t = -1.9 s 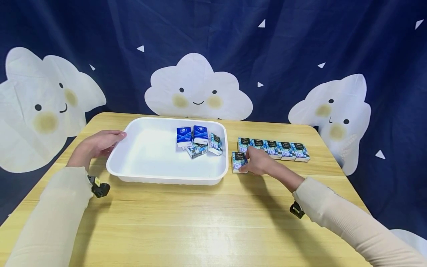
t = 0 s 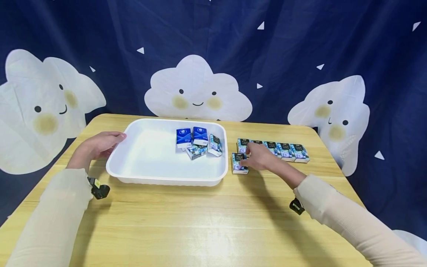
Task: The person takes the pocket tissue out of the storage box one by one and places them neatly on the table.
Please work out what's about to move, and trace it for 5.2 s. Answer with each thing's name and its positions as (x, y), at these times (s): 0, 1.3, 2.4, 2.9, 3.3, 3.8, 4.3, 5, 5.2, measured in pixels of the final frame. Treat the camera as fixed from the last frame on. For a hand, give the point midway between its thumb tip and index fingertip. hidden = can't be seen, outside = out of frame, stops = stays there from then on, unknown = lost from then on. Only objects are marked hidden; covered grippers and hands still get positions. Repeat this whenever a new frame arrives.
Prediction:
light blue floral tissue pack: (215, 145) hidden hidden (213, 156) (211, 160) (206, 159) (203, 157) stops
right hand: (243, 159) (206, 137) (208, 145) (207, 147) (206, 153) (203, 154) (200, 154) stops

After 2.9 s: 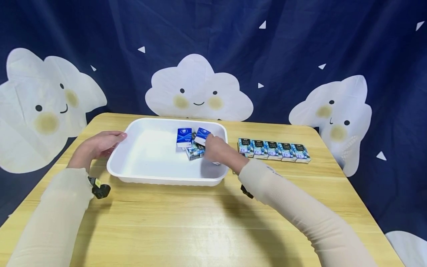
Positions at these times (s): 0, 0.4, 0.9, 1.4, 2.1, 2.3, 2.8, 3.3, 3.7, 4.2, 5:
light blue floral tissue pack: (213, 156) (212, 160) (207, 159) (203, 156) (203, 156) (203, 156) (203, 156) (203, 156) (203, 155) (204, 150) (235, 141)
right hand: (208, 147) (207, 153) (204, 153) (200, 154) (201, 155) (200, 155) (201, 154) (201, 155) (201, 152) (203, 142) (233, 138)

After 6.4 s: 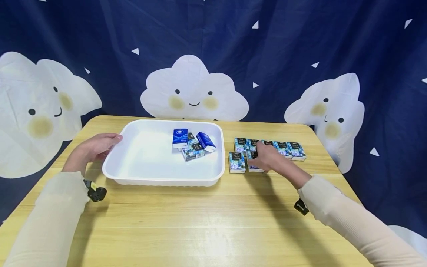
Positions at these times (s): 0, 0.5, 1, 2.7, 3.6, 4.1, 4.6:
right hand: (251, 154) (250, 157) (249, 159) (250, 163) (250, 162) (251, 156) (237, 143)

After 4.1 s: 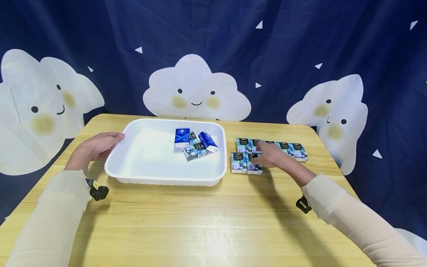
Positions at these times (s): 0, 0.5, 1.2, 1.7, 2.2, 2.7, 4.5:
dark blue tissue pack: (208, 142) (208, 142) (208, 142) (206, 140) (204, 140) (203, 140) (203, 150)
right hand: (253, 156) (240, 144) (211, 133) (204, 138) (201, 141) (203, 142) (201, 151)

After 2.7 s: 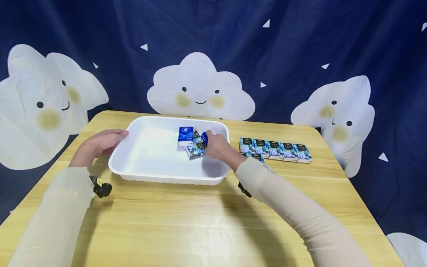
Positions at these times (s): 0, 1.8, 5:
dark blue tissue pack: (207, 139) (207, 149) (219, 137)
right hand: (206, 141) (205, 150) (214, 138)

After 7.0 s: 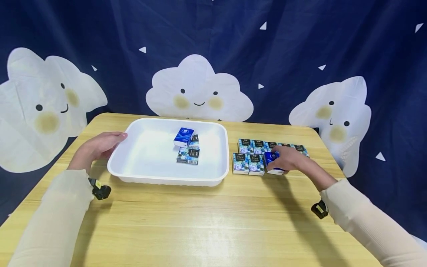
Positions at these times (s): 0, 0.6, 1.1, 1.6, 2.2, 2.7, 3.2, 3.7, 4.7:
right hand: (268, 160) (266, 162) (266, 164) (269, 166) (271, 166) (271, 166) (266, 156) (251, 144) (207, 147)

